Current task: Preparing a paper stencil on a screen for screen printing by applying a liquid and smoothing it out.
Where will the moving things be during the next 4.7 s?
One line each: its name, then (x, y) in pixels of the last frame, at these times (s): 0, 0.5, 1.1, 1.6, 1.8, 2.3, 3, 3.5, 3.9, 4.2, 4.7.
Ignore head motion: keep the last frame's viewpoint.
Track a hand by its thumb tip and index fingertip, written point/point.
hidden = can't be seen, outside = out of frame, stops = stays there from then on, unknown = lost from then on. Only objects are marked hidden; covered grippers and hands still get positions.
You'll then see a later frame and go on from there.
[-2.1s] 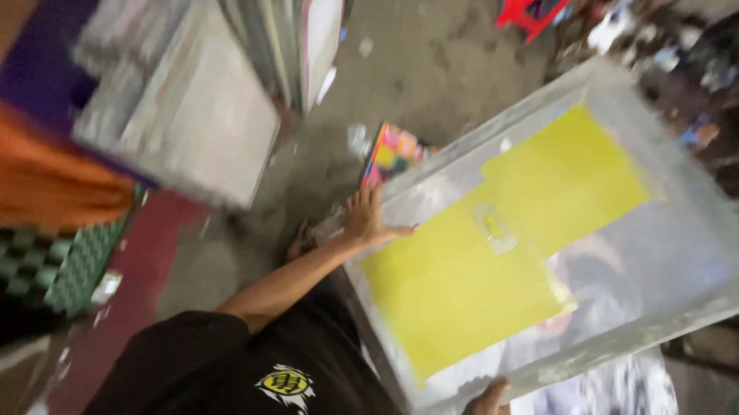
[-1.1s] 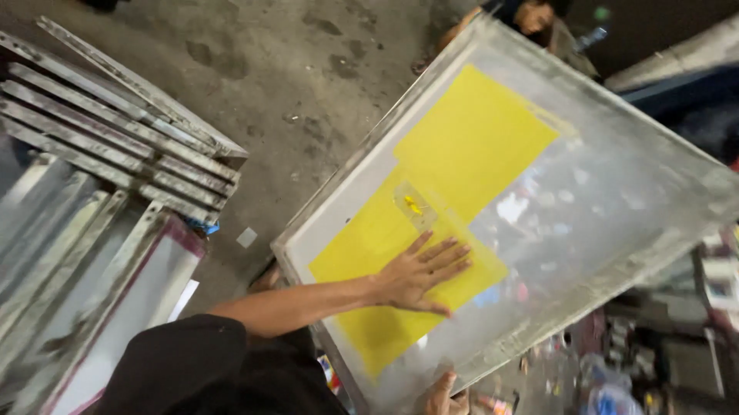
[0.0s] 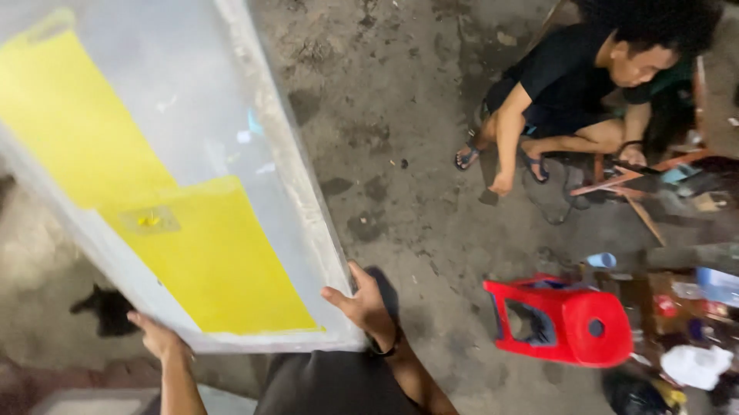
screen printing frame with yellow patches: (162, 173) outside outside outside outside outside outside outside outside outside outside
left hand: (131, 311)/(164, 325) (224, 89)/(243, 124) outside outside outside outside outside outside outside outside outside
right hand: (325, 286)/(338, 266) (403, 14)/(399, 23) outside outside outside outside outside outside outside outside outside

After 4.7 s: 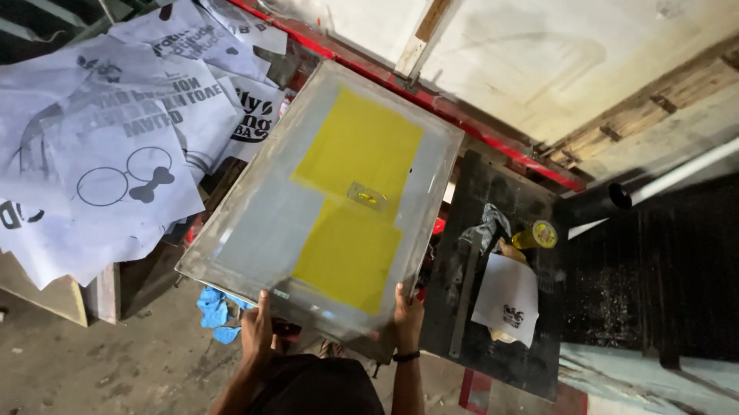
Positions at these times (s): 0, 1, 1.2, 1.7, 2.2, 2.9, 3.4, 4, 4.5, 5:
white paper stencil with black logo: (507, 297) (507, 297) (516, 303) (506, 308) (426, 328) (383, 244) (339, 257) (366, 250) (417, 309) (469, 279)
left hand: (264, 291)/(271, 324) (223, 372)/(225, 401) (270, 370)/(263, 390) (420, 321)/(414, 306) (383, 349)/(378, 345) (357, 317)/(349, 308) (326, 293)/(321, 297) (350, 318)/(353, 312) (387, 359)/(390, 354) (361, 302)/(346, 266)
right hand: (399, 286)/(404, 311) (503, 375)/(502, 379) (530, 351)/(523, 357) (513, 331)/(529, 318) (465, 315)/(458, 299) (379, 272)/(382, 268) (319, 308)/(319, 303) (410, 303)/(376, 299) (419, 298)/(410, 277) (455, 273)/(461, 257)

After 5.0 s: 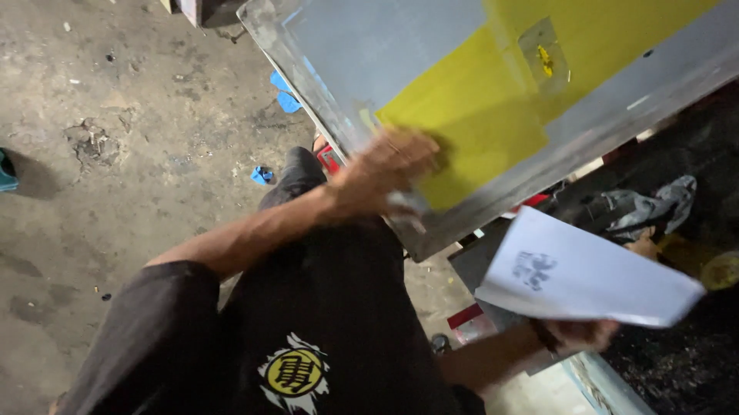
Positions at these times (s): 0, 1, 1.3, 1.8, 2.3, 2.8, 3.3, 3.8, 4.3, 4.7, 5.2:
white paper stencil with black logo: (577, 277) (562, 262) (522, 265) (451, 159) (453, 145) (457, 124) (454, 117) (449, 117) (443, 120) (439, 107) (448, 94)
left hand: (424, 200)/(436, 148) (443, 70)/(405, 8) outside (389, 166)/(387, 159) (383, 154)/(382, 154) (379, 133)/(374, 136) (376, 122)/(367, 131) (375, 124)/(371, 123) (377, 128)/(369, 129) (371, 137)/(369, 136) (378, 132)/(375, 130)
right hand: (568, 257)/(595, 243) (586, 213)/(601, 200) (564, 203)/(577, 191) (479, 146)/(495, 142) (511, 116)/(517, 113) (512, 94)/(519, 95) (508, 90)/(517, 91) (503, 87)/(510, 88) (489, 76)/(497, 75) (483, 71)/(490, 73) (490, 70)/(500, 70)

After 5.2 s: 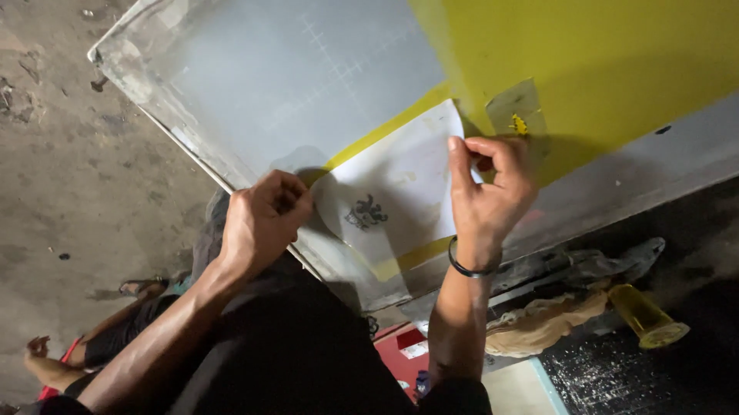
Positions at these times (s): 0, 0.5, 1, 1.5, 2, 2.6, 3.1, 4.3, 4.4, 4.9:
white paper stencil with black logo: (390, 187) (399, 187) (402, 187) (399, 186) (399, 185) (414, 187) (412, 187) (403, 180) stops
left hand: (309, 200)/(305, 197) (309, 195)/(303, 195) (314, 202)/(307, 198) (315, 201)/(307, 198) (307, 202)/(305, 198) (307, 202)/(304, 195) (306, 197)/(301, 194) (288, 220)/(278, 215) (303, 208)/(290, 188) (302, 171)/(291, 166)
right hand: (454, 136)/(466, 143) (459, 139)/(475, 143) (462, 123)/(485, 130) (454, 109)/(491, 122) (454, 132)/(482, 130) (474, 141)/(490, 149) (475, 139)/(491, 144) (333, 213)/(400, 161) (392, 204)/(464, 186) (642, 340)/(650, 386)

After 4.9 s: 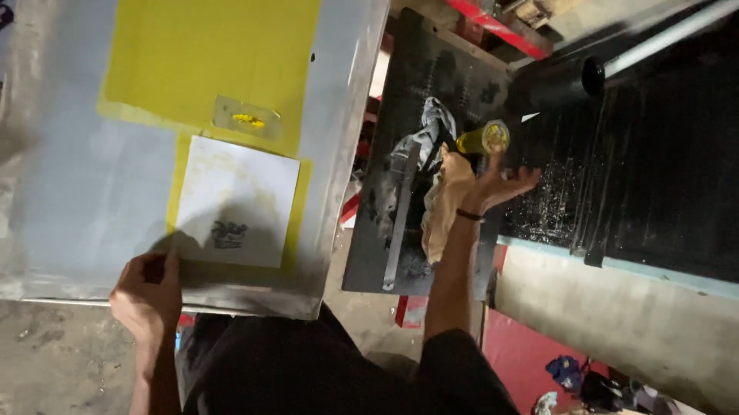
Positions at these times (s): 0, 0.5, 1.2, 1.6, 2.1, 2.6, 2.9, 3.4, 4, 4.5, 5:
plastic cup of oil with yellow lid: (484, 139) (484, 142) (289, 222) (249, 234) (270, 228) (240, 257) (254, 239) (241, 241) (221, 265) (204, 228) (211, 225)
right hand: (499, 149)/(541, 167) (462, 137)/(504, 130) (266, 236)/(295, 189) (248, 242)/(252, 199) (269, 245)/(280, 190) (266, 277)/(245, 207) (272, 243)/(262, 221) (255, 224)/(260, 232) (246, 244)/(249, 248) (230, 200)/(227, 208) (250, 215)/(242, 199)

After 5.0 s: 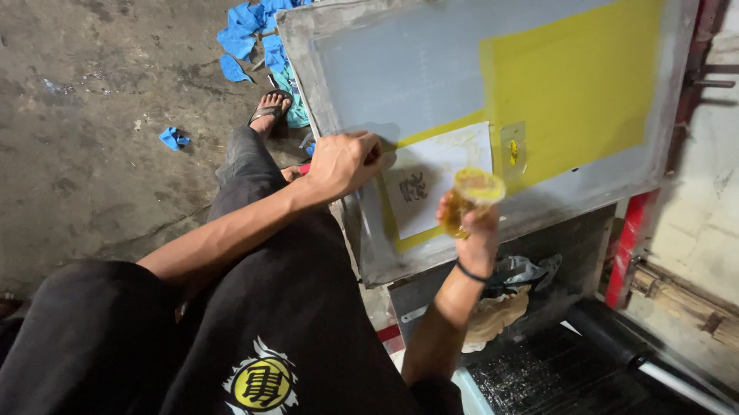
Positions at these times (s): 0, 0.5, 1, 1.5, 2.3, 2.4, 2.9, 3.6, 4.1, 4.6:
plastic cup of oil with yellow lid: (471, 201) (517, 264) (556, 312) (565, 317) stops
left hand: (380, 160)/(370, 157) (379, 160)/(371, 149) (373, 151)/(356, 144) (382, 160)/(372, 151) (386, 162)/(376, 153) (385, 162)/(374, 153) (385, 161)/(375, 153) (374, 143)/(377, 132) (368, 138)/(370, 126) (369, 139)/(372, 127)
right hand: (467, 211)/(456, 186) (490, 245)/(522, 254) (559, 295)/(565, 316) (487, 209)/(511, 204) (447, 154)/(468, 126) (458, 147)/(477, 122) (458, 150)/(483, 125) (393, 181)/(413, 149) (385, 182)/(406, 152) (386, 181)/(403, 156)

